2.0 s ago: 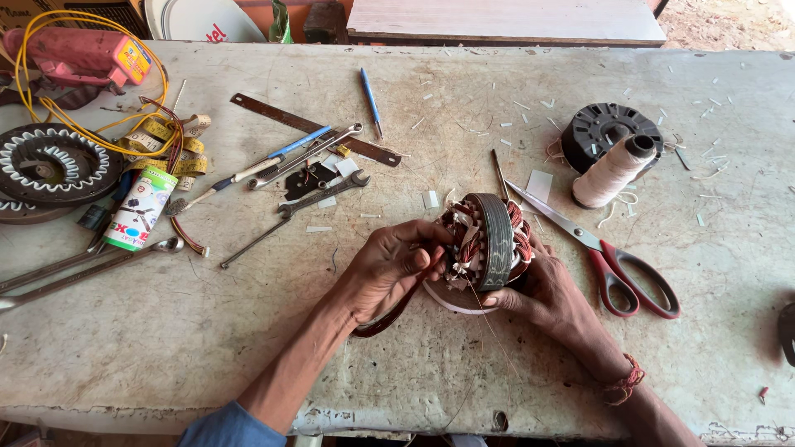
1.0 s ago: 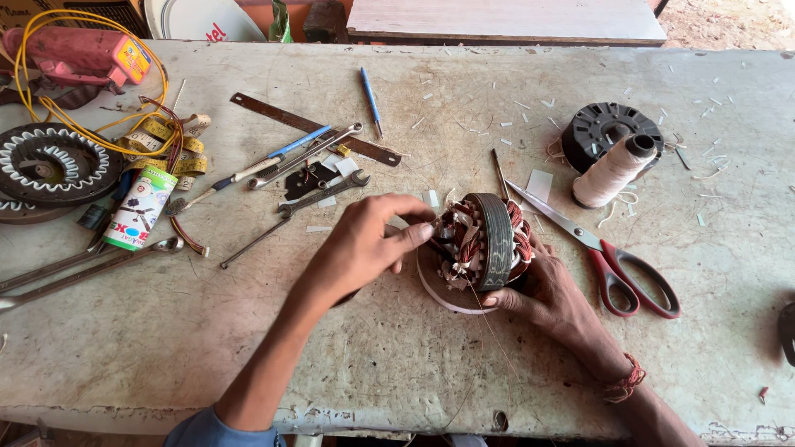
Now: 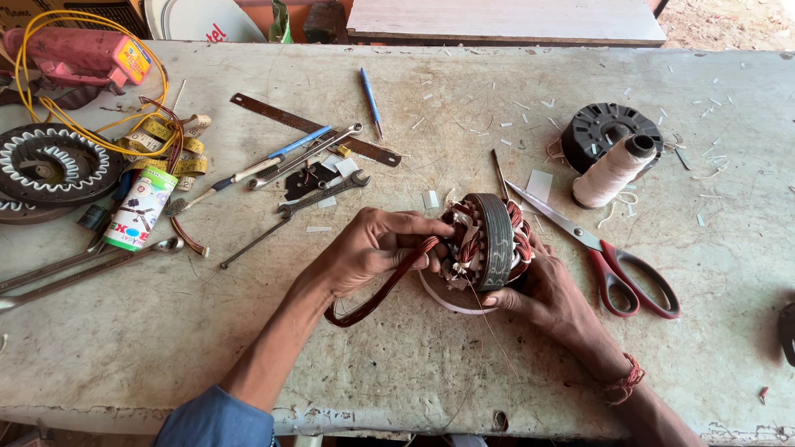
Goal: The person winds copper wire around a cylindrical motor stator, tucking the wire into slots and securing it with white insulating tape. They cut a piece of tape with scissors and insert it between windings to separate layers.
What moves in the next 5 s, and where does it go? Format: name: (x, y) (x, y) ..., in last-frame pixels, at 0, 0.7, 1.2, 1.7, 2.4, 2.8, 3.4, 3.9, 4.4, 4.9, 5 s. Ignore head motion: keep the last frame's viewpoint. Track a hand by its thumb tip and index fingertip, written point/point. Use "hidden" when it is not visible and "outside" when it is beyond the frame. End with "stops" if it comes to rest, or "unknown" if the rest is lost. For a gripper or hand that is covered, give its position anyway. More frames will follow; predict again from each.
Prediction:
copper wire coil: (383, 281) (392, 296) (380, 286) (378, 295) (413, 243) (375, 285) (378, 294) (393, 298) (385, 298) (380, 293) (378, 290)
left hand: (420, 259)/(439, 233) (401, 224)/(430, 223) (421, 257)/(444, 231) (424, 250)/(432, 245) (412, 253)/(418, 228) (414, 241)/(444, 226) (415, 268)/(444, 248) (430, 252)/(446, 241) (428, 258)/(447, 247) (415, 256)/(433, 223) (411, 258)/(431, 229)
right hand: (485, 305)/(489, 238) (483, 306)/(487, 235) (483, 305)/(485, 238) (486, 308)/(491, 230) (487, 304)/(498, 223) (486, 306)/(487, 234) (483, 306)/(484, 241) (482, 307)/(482, 253) (485, 305)/(492, 228) stops

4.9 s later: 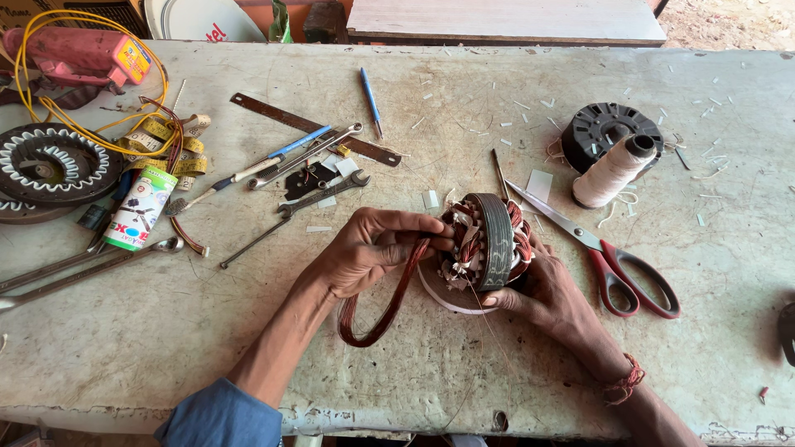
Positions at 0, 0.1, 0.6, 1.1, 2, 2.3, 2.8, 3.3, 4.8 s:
copper wire coil: (380, 293) (377, 291) (372, 281) (371, 290) (389, 293) (395, 288) (410, 295) (420, 293) (417, 290)
left hand: (415, 256)/(433, 223) (411, 258)/(431, 229) (413, 237)/(429, 233) (413, 254)/(438, 249) (431, 243)/(436, 248) (432, 231)/(437, 237) (439, 234)/(442, 231) (441, 234)/(445, 227) (444, 230)/(446, 217)
right hand: (485, 306)/(492, 230) (484, 306)/(489, 232) (485, 307)/(489, 233) (485, 307)/(492, 227) (484, 308)/(490, 225) (495, 302)/(516, 221) (523, 277)/(499, 260) (516, 258)/(522, 265) (512, 272)/(512, 267)

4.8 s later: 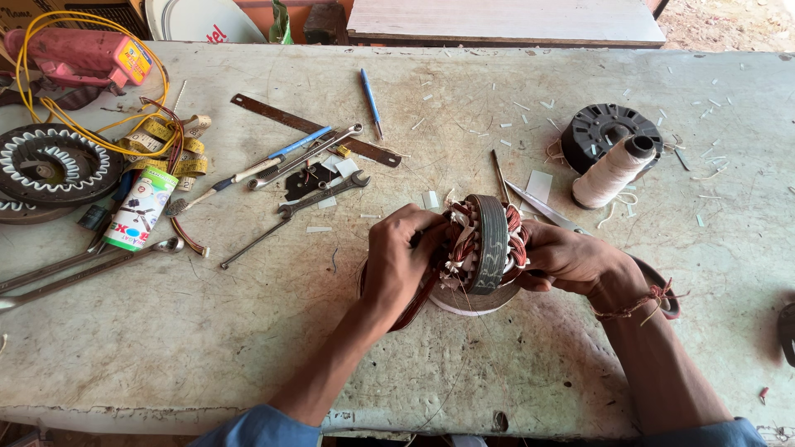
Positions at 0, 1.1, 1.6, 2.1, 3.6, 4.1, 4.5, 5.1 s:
left hand: (444, 230)/(446, 217) (445, 229)/(450, 225) (434, 240)/(447, 226) (411, 238)/(432, 238) (417, 232)/(442, 229) (419, 241)/(431, 242) (421, 227)/(437, 236) (416, 239)/(441, 231)
right hand: (513, 273)/(512, 268) (507, 268)/(510, 270) (511, 262)/(503, 254) (516, 254)/(512, 251) (513, 272)/(514, 262) (508, 270)/(508, 261) (508, 265)/(511, 264) (501, 244)/(509, 254)

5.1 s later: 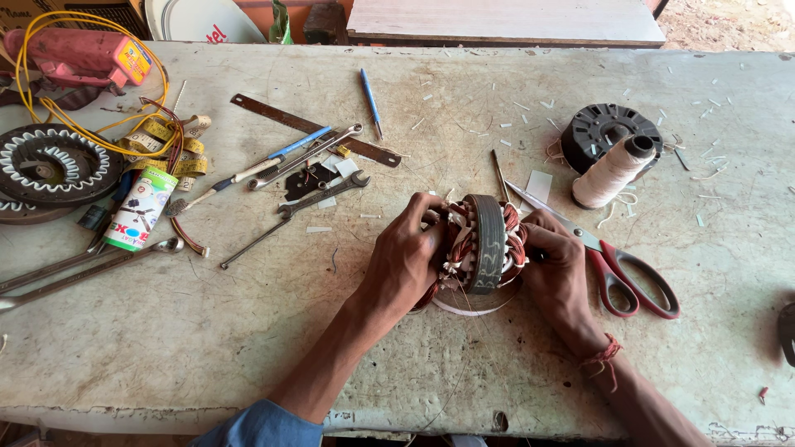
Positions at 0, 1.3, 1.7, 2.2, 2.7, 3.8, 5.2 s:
left hand: (416, 239)/(441, 231) (440, 240)/(454, 226) (431, 241)/(453, 228) (424, 224)/(443, 223) (419, 229)/(441, 226) (419, 226)/(438, 236) (414, 240)/(408, 252)
right hand: (501, 244)/(509, 253) (490, 250)/(485, 218) (489, 257)/(484, 226) (494, 258)/(490, 228) (489, 253)/(484, 221) (487, 250)/(488, 224) (497, 258)/(498, 242)

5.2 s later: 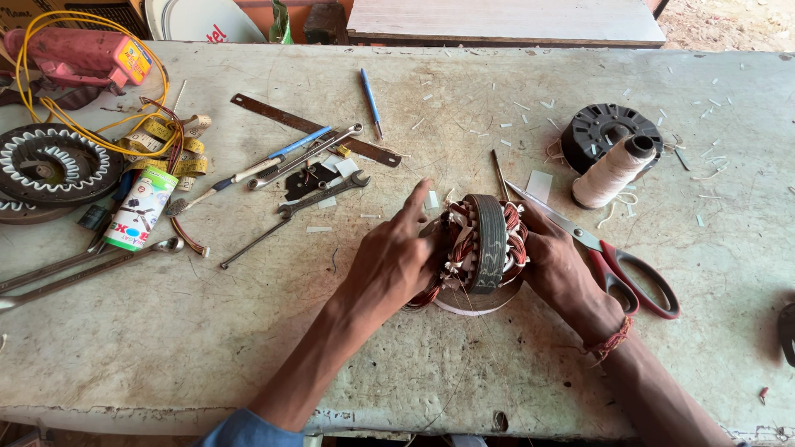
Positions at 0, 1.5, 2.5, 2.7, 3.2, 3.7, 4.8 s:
copper wire coil: (421, 296) (412, 281) (419, 288) (413, 274) (397, 241) stops
left hand: (414, 239)/(408, 252) (441, 238)/(455, 200) (442, 233)/(461, 187) (439, 246)/(438, 212) (447, 292)/(438, 270) (435, 283)/(436, 261) (419, 278)/(389, 290)
right hand: (497, 258)/(498, 242) (511, 259)/(498, 252) (503, 263)/(497, 247) (505, 262)/(499, 248) (504, 259)/(506, 254) (497, 260)/(492, 245) (507, 265)/(505, 258)

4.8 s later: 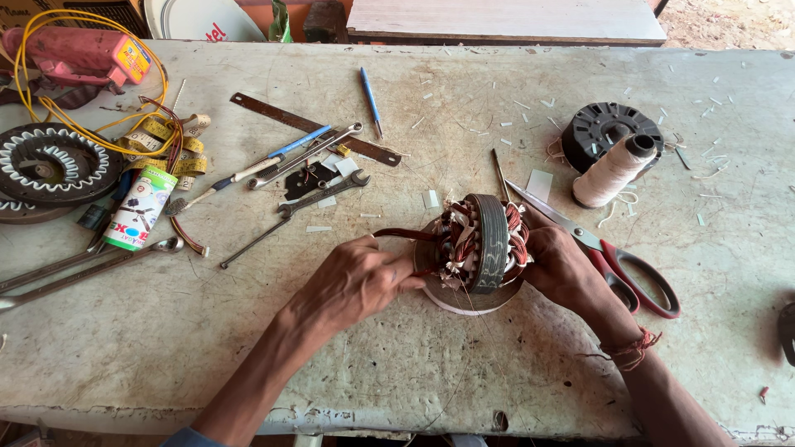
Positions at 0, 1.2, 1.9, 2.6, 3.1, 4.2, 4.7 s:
copper wire coil: (401, 241) (380, 235) (375, 233) (369, 225) stops
left hand: (419, 277)/(389, 289) (420, 271)/(423, 258) (422, 258)/(426, 243) (434, 252)/(431, 224) (420, 255)/(425, 244) (418, 256)/(421, 242) (414, 245)/(424, 229)
right hand: (507, 264)/(505, 257) (501, 262)/(503, 250) (496, 258)/(501, 249) (491, 255)/(482, 218) (500, 259)/(504, 222) (502, 254)/(505, 239) (499, 249)/(489, 208)

